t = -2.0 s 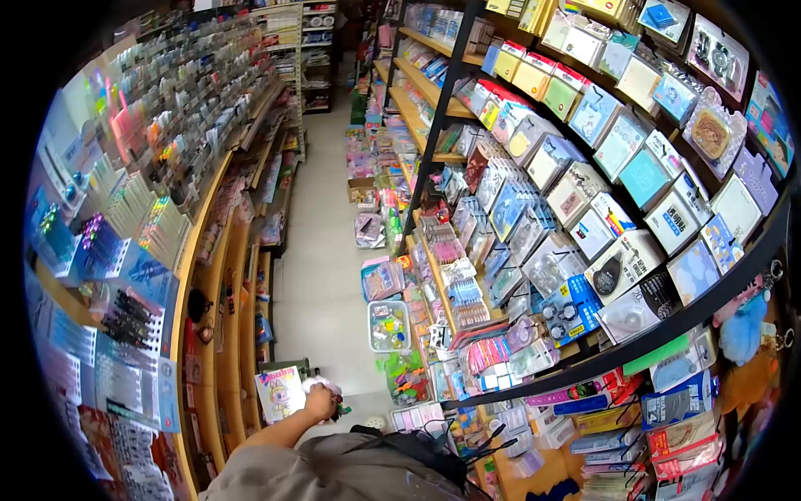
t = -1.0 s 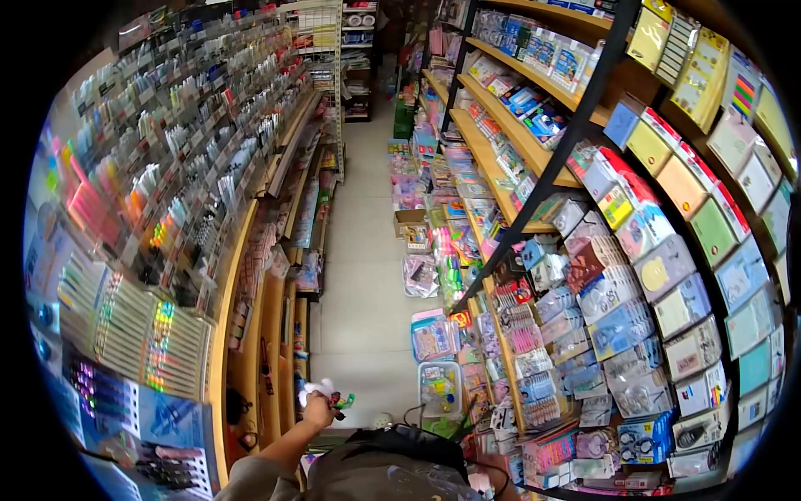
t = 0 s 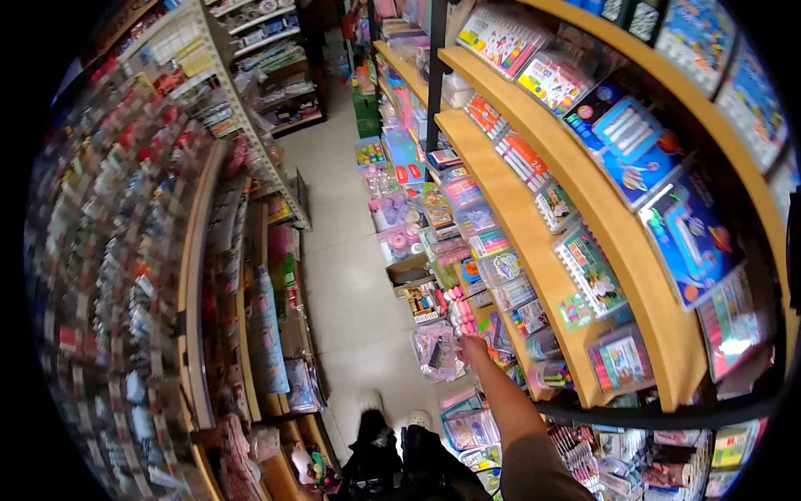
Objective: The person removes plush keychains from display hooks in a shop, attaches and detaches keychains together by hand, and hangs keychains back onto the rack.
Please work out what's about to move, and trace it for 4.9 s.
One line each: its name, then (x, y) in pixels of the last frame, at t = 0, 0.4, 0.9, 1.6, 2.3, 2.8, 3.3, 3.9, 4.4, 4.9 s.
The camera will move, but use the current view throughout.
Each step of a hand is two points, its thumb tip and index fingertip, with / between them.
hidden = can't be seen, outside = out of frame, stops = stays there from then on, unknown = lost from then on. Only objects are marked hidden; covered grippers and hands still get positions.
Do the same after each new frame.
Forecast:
pink fluffy bunny keychain: hidden hidden (296, 303) (352, 341) hidden hidden hidden hidden hidden hidden
bunch of figurine keychains with colored straps: (318, 468) (309, 403) (305, 318) (360, 368) outside outside outside hidden hidden hidden
black metal display hook: hidden hidden hidden (469, 482) outside outside hidden hidden hidden hidden
left hand: (317, 486)/(316, 486) (291, 394)/(287, 395) (294, 319)/(290, 321) (351, 363)/(346, 361) outside outside unknown
right hand: (461, 334)/(460, 337) (477, 285)/(474, 291) (466, 303)/(465, 303) outside/(439, 497) outside outside unknown

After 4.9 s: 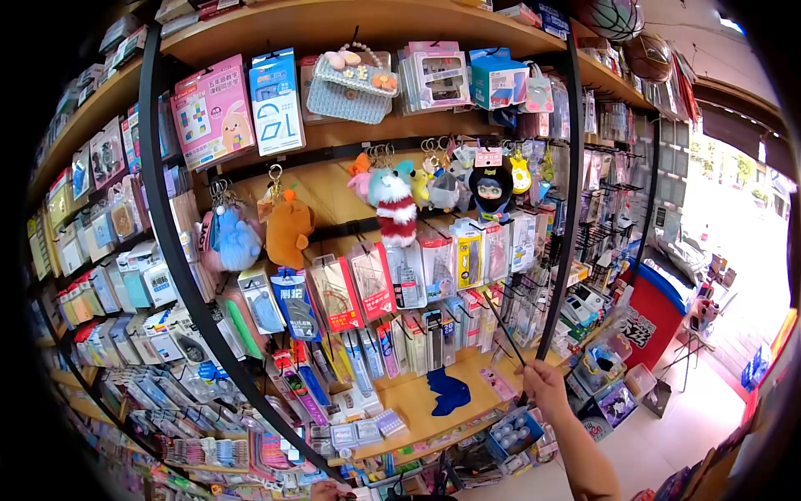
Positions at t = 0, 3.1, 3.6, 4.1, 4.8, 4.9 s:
pink fluffy bunny keychain: hidden hidden hidden (309, 429) outside outside
bunch of figurine keychains with colored straps: hidden hidden (356, 484) (334, 443) outside outside
black metal display hook: (504, 329) hidden (505, 119) (454, 155) (336, 146) (331, 145)

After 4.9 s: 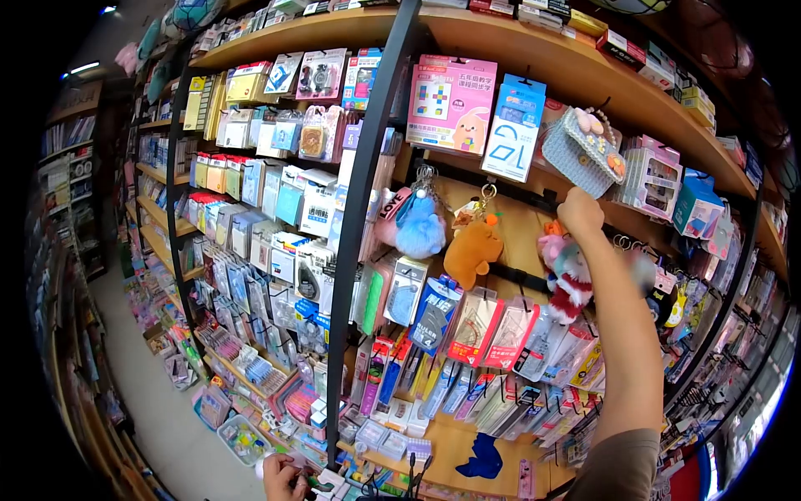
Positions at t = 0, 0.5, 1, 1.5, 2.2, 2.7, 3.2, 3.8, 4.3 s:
pink fluffy bunny keychain: (264, 467) hidden hidden hidden hidden hidden (268, 446) (273, 443) (270, 435)
bunch of figurine keychains with colored straps: (317, 483) (320, 480) (321, 476) (321, 470) (317, 468) (314, 465) (308, 463) stops
black metal display hook: (552, 198) (548, 200) (544, 202) (535, 194) (492, 179) (482, 177) (479, 179) (473, 177) hidden
left hand: (303, 475)/(298, 472) (305, 474)/(300, 473) (308, 473)/(302, 470) (309, 469)/(304, 467) (307, 468)/(303, 463) (305, 465)/(301, 459) (298, 465)/(295, 459) (302, 463)/(298, 458) (297, 449)/(295, 443)
right hand: (567, 206)/(571, 204) (566, 199)/(568, 197) (542, 211)/(541, 207) (540, 198)/(538, 199) (500, 191)/(506, 178) (485, 186)/(493, 182) (487, 190)/(486, 189) (481, 185)/(480, 187) (465, 181)/(469, 165)

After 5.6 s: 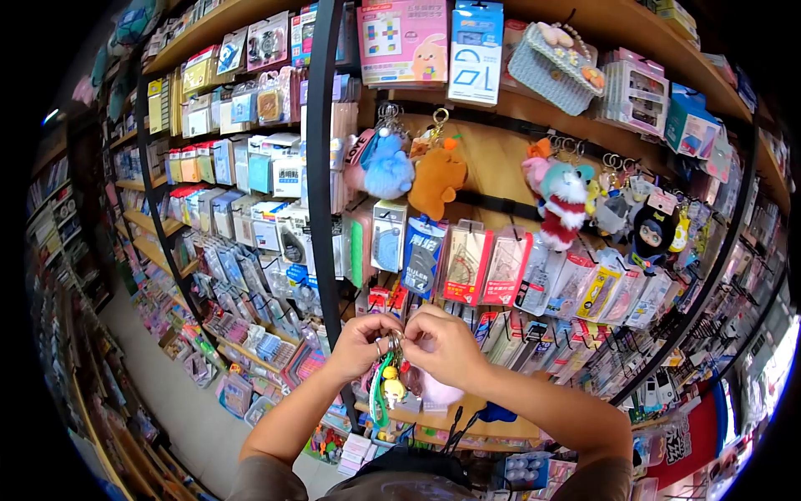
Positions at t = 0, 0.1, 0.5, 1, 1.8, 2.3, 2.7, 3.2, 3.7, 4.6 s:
pink fluffy bunny keychain: (439, 390) (449, 389) (452, 366) (509, 283) (479, 171) (488, 177) (491, 177) (507, 175) (487, 175) (487, 170)
bunch of figurine keychains with colored straps: (390, 382) (395, 380) (404, 371) (375, 379) (336, 396) (317, 402) (319, 406) (330, 405) (312, 410) (402, 348)
left hand: (399, 341)/(400, 337) (406, 343)/(405, 331) (406, 314)/(400, 306) (370, 323)/(366, 318) (327, 349)/(324, 344) (307, 361)/(302, 359) (308, 367)/(304, 365) (318, 368)/(316, 365) (300, 374)/(297, 370) (411, 307)/(409, 303)
right hand: (406, 346)/(414, 338) (413, 343)/(422, 336) (436, 323)/(442, 324) (520, 203)/(522, 209) (486, 113)/(500, 110) (485, 122)/(497, 113) (494, 124)/(493, 111) (504, 115)/(506, 105) (488, 121)/(489, 113) (459, 267)/(458, 258)

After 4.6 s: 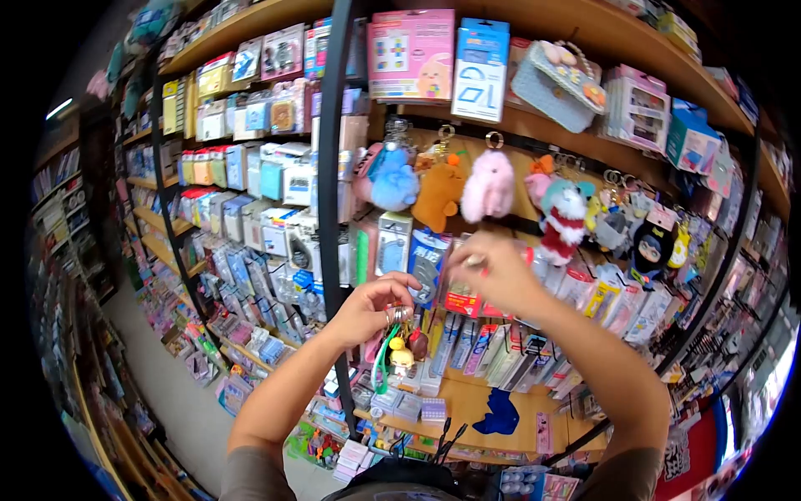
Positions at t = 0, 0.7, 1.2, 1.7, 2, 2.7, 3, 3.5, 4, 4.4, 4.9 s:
bunch of figurine keychains with colored straps: (399, 352) (493, 333) (525, 214) (551, 194) (551, 190) (546, 187) (546, 195) (563, 324) (540, 384) (542, 368) (534, 343)
left hand: (410, 314)/(408, 310) (503, 301)/(505, 290) (533, 179)/(535, 172) (550, 152)/(557, 152) (550, 149)/(557, 149) (553, 147)/(551, 145) (552, 156)/(556, 154) (565, 271)/(584, 279) (536, 341)/(551, 344) (536, 331)/(553, 319) (542, 310)/(542, 295)
right hand: (456, 277)/(456, 269) (511, 308)/(516, 293) (567, 286)/(569, 284) (608, 353)/(610, 352) (606, 361)/(608, 360) (598, 377)/(599, 376) (602, 363)/(602, 362) (583, 280)/(578, 266) (546, 354)/(542, 332) (543, 335)/(543, 323) (548, 310)/(549, 303)

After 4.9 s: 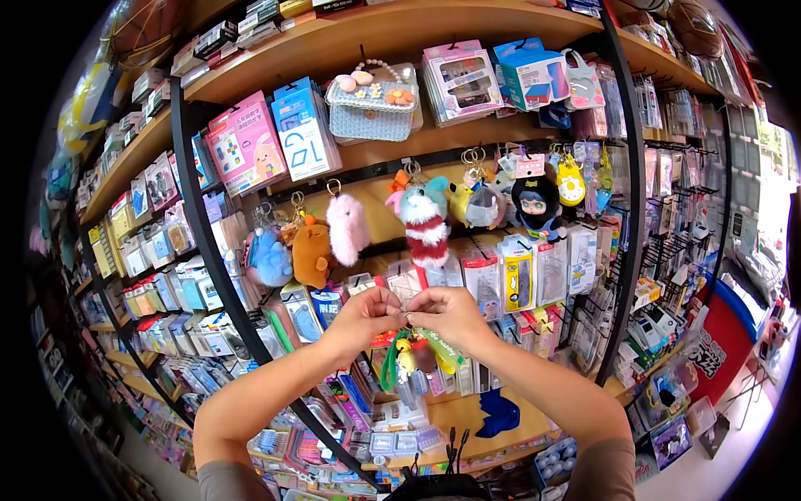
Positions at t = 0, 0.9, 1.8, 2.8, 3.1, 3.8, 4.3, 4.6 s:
bunch of figurine keychains with colored straps: (411, 353) (408, 353) (408, 344) (395, 314) (378, 253) (375, 201) stops
left hand: (403, 321)/(398, 308) (402, 309)/(400, 300) (400, 310)/(394, 298) (391, 273)/(387, 257) (374, 209)/(371, 197) (369, 163)/(370, 160) (353, 188)/(356, 180) (339, 272)/(341, 264)
right hand: (410, 319)/(410, 312) (418, 309)/(423, 304) (431, 310)/(431, 312) (399, 267)/(407, 264) (382, 206)/(385, 202) (378, 162)/(379, 161) (384, 180)/(384, 165) (370, 179)/(375, 172)

